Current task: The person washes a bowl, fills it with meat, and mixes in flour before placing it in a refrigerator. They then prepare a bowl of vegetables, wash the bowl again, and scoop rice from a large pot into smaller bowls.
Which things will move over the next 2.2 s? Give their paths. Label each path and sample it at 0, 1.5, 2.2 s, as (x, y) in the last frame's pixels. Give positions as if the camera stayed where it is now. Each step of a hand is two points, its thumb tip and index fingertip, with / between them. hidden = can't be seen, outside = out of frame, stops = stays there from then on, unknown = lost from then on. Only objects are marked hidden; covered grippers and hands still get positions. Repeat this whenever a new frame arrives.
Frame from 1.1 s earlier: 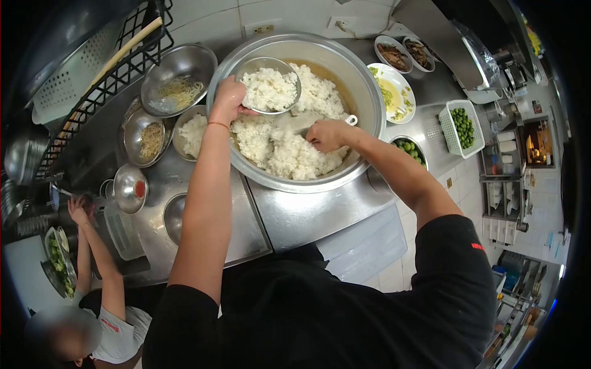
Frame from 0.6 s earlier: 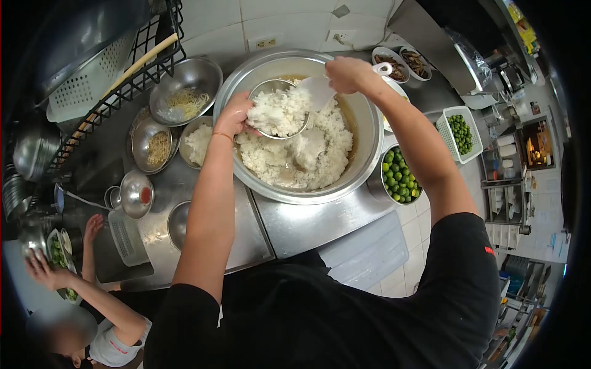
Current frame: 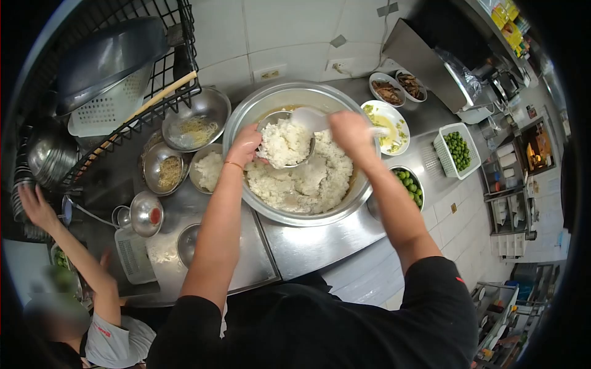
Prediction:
small steel bowl of rice: (284, 140) (275, 116) (283, 134)
white plastic rice paddle: (331, 125) (320, 151) (347, 112)
left hand: (264, 135)/(271, 124) (257, 128)/(257, 110) (262, 137)/(266, 122)
right hand: (334, 122)/(334, 121) (320, 148)/(321, 147) (350, 111)/(349, 106)

